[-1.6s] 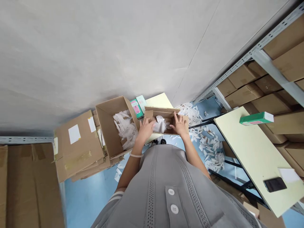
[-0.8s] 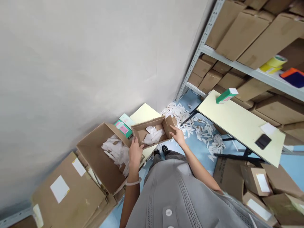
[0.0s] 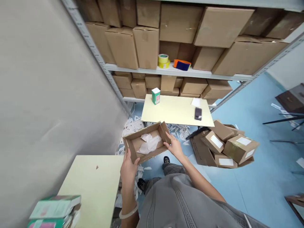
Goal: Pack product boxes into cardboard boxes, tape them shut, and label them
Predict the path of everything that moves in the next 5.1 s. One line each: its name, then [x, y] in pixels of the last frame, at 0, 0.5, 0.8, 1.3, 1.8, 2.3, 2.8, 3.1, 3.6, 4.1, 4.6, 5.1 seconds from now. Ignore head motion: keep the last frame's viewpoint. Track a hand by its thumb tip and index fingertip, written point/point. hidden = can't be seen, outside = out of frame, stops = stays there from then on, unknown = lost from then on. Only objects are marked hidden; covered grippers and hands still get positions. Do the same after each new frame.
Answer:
small brown cardboard shipping box: [147, 142] [177, 113] [179, 102] [179, 96] [179, 100] [177, 100] [177, 100] [177, 100] [176, 99] [177, 97] [181, 95] [178, 98]
green and pink product box: [156, 96] [156, 96] [156, 96] [156, 96] [156, 96] [156, 96] [156, 96] [156, 96] [156, 92] [149, 89] [169, 86] [179, 98]
left hand: [137, 156]/[129, 147] [167, 119]/[162, 110] [170, 105]/[166, 98] [174, 99]/[166, 92] [174, 105]/[163, 99] [174, 106]/[164, 99] [173, 106]/[164, 99] [171, 103]/[162, 97] [159, 92]/[159, 87] [150, 86]/[145, 81] [165, 80]/[158, 78] [174, 93]/[172, 96]
right hand: [166, 142]/[165, 131] [191, 117]/[193, 109] [189, 107]/[193, 101] [186, 99]/[193, 94] [185, 103]/[193, 96] [183, 103]/[186, 92] [185, 107]/[183, 92] [184, 107]/[182, 93] [184, 106]/[182, 94] [183, 104]/[185, 91] [185, 93]/[189, 84] [188, 96]/[189, 95]

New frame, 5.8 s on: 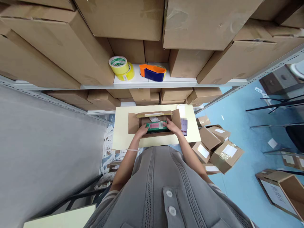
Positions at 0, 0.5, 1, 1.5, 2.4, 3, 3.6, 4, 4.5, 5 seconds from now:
left hand: [148, 127]/[148, 125] [143, 130]/[140, 122] [147, 125]/[145, 115] [150, 135]/[147, 116] [144, 135]/[146, 127] [147, 131]/[145, 126] [144, 125]/[144, 118] [144, 125]/[145, 120] [153, 128]/[153, 120] [156, 131]/[154, 121]
right hand: [163, 122]/[165, 117] [179, 124]/[182, 115] [172, 128]/[175, 118] [163, 131]/[166, 121] [162, 117]/[165, 106] [165, 124]/[164, 115] [168, 122]/[166, 113] [167, 129]/[165, 121] [166, 130]/[165, 120] [164, 95]/[161, 88]

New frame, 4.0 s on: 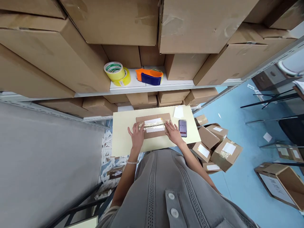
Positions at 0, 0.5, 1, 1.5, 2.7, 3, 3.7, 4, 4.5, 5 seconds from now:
orange and blue tape dispenser: [150, 77] [150, 77] [150, 77] [147, 76] [167, 122] [167, 122] [163, 122] [165, 119] [163, 121] [163, 121]
left hand: [144, 130]/[144, 125] [154, 133]/[152, 124] [156, 135]/[153, 125] [155, 135]/[152, 125] [154, 131]/[153, 125] [154, 123]/[156, 124] [153, 121]/[152, 124] [132, 125]/[131, 126] [131, 126]/[130, 130] [138, 127]/[138, 129]
right hand: [167, 132]/[164, 124] [167, 133]/[164, 124] [162, 99]/[159, 92] [149, 79]/[152, 77] [170, 112]/[176, 120] [170, 113]/[175, 120] [166, 112]/[172, 120] [168, 111]/[172, 120] [166, 112]/[170, 121] [166, 112]/[170, 121]

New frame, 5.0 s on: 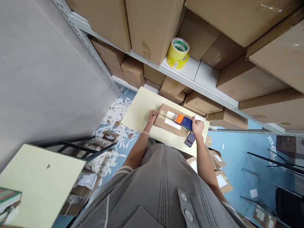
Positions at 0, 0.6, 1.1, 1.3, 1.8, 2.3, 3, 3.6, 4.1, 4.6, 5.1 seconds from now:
small brown cardboard shipping box: [172, 121] [172, 121] [173, 121] [174, 121] [175, 122] [177, 121] [178, 121] [178, 122] [177, 122] stops
orange and blue tape dispenser: [184, 122] [182, 121] [180, 122] [181, 121] [195, 126] [200, 132] [192, 132] [206, 139] [207, 77] [202, 72] [204, 74]
left hand: [158, 112]/[156, 115] [163, 113]/[162, 105] [172, 126]/[172, 115] stops
right hand: [194, 116]/[191, 126] [192, 117]/[189, 125] [190, 117]/[187, 124] [190, 116]/[188, 124] [205, 122]/[203, 129] [209, 128]/[208, 132] [199, 128]/[199, 129] [219, 135]/[212, 142] [215, 80]/[212, 82] [209, 75]/[210, 72] [190, 122]/[192, 121]

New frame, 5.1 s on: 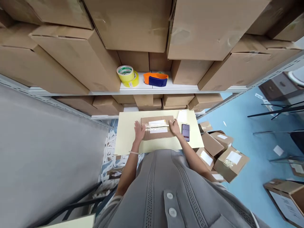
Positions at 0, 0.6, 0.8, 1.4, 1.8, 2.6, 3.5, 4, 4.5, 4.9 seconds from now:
small brown cardboard shipping box: [157, 127] [156, 127] [156, 127] [156, 128] [136, 119] [125, 117] stops
left hand: [145, 125]/[140, 119] [144, 123]/[145, 122] [145, 123]/[145, 122] [144, 124]/[143, 122] [120, 118]/[123, 118] [106, 117]/[108, 117] [121, 197]/[106, 200] outside unknown
right hand: [171, 120]/[174, 119] [170, 122]/[171, 121] [170, 122]/[171, 122] [170, 122]/[172, 121] [147, 108]/[150, 110] [131, 107]/[135, 109] [155, 141]/[150, 131] outside outside outside

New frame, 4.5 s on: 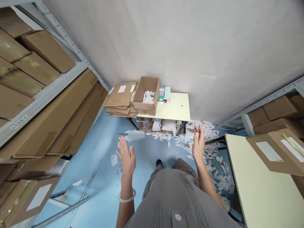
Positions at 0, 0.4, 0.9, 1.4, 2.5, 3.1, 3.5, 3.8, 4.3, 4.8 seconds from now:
green and pink product box: [167, 94] [167, 94] [167, 94] [167, 94] [179, 99] [197, 125] [220, 152] [246, 173] [280, 188] [273, 194]
left hand: [131, 145]/[123, 137] [122, 131]/[113, 125] [126, 102]/[120, 98] [143, 87]/[141, 82] [164, 85]/[167, 82] [202, 118]/[204, 112] [234, 150]/[236, 142] [269, 171]/[268, 166] outside [299, 201]/outside
right hand: [198, 134]/[200, 124] [183, 110]/[187, 106] [164, 83]/[168, 81] [164, 94]/[167, 92] [177, 95]/[183, 95] [199, 128]/[210, 127] [225, 161]/[239, 163] [258, 180]/[268, 187] [278, 189]/[294, 196] [280, 196]/[296, 203]

